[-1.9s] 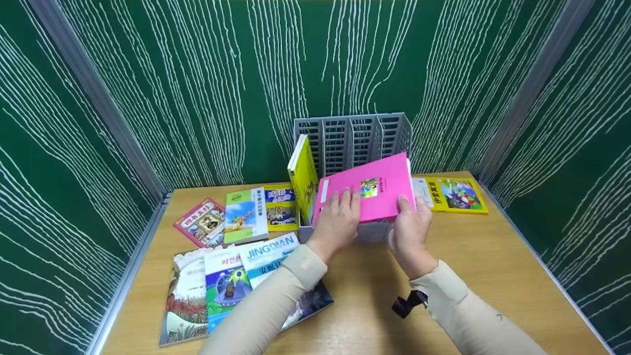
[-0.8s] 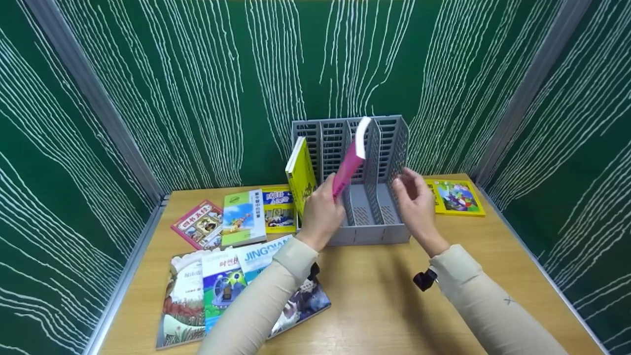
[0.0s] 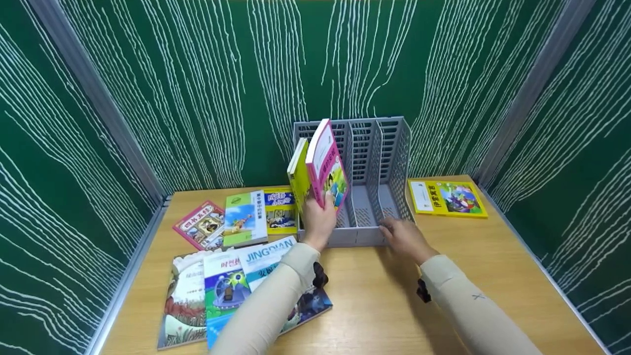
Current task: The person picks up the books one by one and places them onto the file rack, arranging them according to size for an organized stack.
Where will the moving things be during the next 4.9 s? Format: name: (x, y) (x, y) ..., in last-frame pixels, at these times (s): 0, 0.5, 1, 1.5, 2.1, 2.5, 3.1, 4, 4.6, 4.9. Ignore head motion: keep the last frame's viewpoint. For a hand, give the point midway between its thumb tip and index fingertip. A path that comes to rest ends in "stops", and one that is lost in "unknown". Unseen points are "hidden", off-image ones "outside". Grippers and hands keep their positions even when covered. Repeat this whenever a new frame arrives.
pink book: (327, 170) (325, 174) (331, 173) (328, 177) (326, 187) stops
left hand: (343, 194) (339, 189) (345, 189) (345, 196) (345, 212) (344, 212) (342, 203) (329, 230) stops
right hand: (392, 222) (391, 226) (391, 228) (392, 226) (391, 225) (392, 225) (392, 225) (400, 214) (435, 198) (434, 202)

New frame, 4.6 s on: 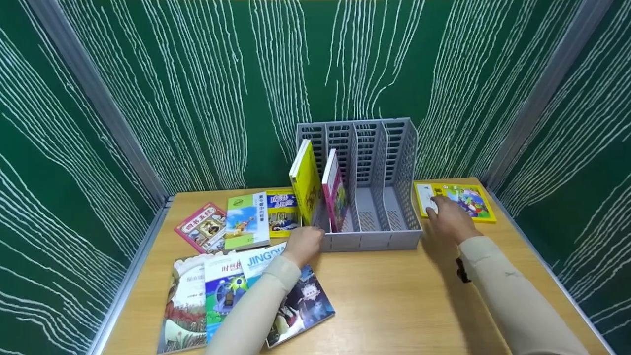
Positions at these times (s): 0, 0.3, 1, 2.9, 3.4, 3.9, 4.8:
small yellow book with cartoon cover: (456, 201) (455, 201) (454, 201) (462, 242) (462, 241) (462, 240) (466, 237)
right hand: (441, 202) (441, 206) (439, 216) (441, 257) (438, 256) (445, 258) (447, 241)

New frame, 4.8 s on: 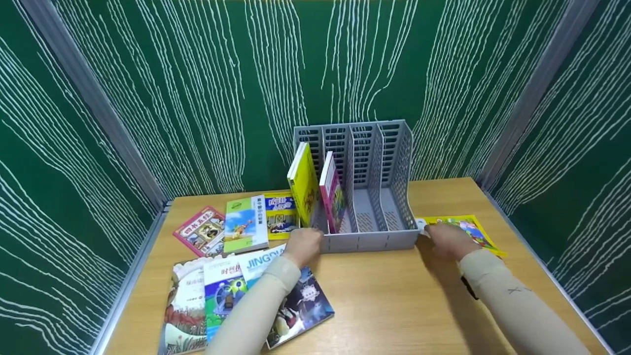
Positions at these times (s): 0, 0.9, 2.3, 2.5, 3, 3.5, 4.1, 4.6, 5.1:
small yellow book with cartoon cover: (461, 236) (433, 194) (431, 183) (421, 185) (404, 189) (391, 198) (380, 208) (364, 180) (335, 168)
left hand: (330, 238) (330, 237) (341, 226) (350, 223) (384, 221) (395, 223) (378, 215) (359, 204) (348, 191)
right hand: (443, 240) (454, 203) (456, 176) (449, 177) (442, 182) (439, 198) (421, 201) (425, 189) (398, 222)

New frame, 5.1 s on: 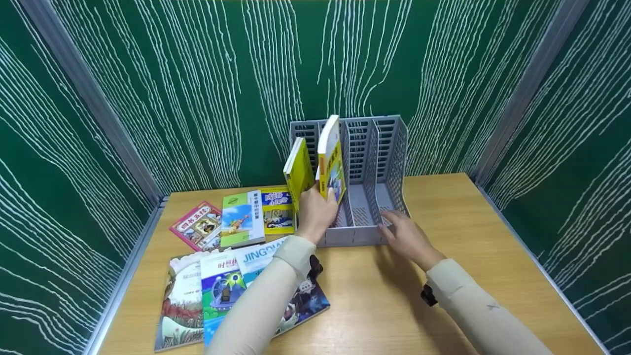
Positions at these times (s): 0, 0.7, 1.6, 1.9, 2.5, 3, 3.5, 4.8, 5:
small yellow book with cartoon cover: (331, 163) (325, 165) (327, 175) (325, 175) (324, 180) (333, 184) stops
left hand: (344, 185) (339, 183) (344, 194) (343, 196) (342, 198) (344, 211) (340, 210) (319, 206) (303, 222)
right hand: (393, 216) (394, 228) stops

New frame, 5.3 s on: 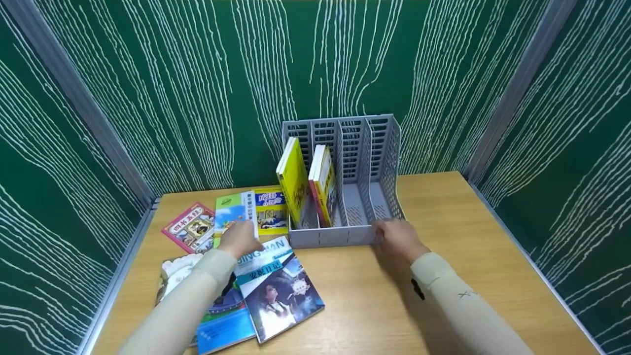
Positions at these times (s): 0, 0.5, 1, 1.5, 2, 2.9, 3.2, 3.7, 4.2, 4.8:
blue and white JINGDIAN book: (276, 286) (276, 286) (276, 287) (279, 290) (280, 290) (279, 284) (280, 277) (293, 246) (308, 224) (327, 213)
left hand: (273, 240) (269, 260) (267, 259) (262, 260) (268, 263) (272, 257) (271, 253) (276, 231) (290, 216) (308, 213)
right hand: (388, 229) (389, 229) (389, 229) (387, 229) (389, 229) (390, 230) (387, 226) (386, 200) (373, 196) (346, 227)

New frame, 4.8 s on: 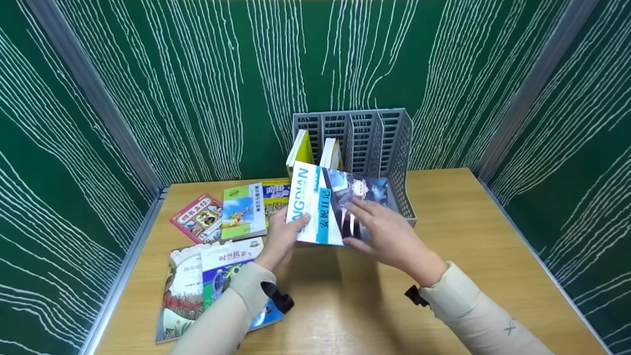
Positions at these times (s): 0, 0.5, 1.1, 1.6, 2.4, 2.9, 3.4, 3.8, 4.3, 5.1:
blue and white JINGDIAN book: (338, 206) (352, 209) (359, 209) (358, 202) (374, 149) (378, 153) (367, 167) (360, 175) stops
left hand: (318, 206) (329, 211) (337, 213) (329, 196) (330, 207) (333, 225) (329, 224) (330, 223) (330, 224) (322, 219)
right hand: (357, 221) (355, 229) (361, 221) (364, 208) (389, 165) (390, 171) (377, 183) (371, 186) (368, 187) (378, 195)

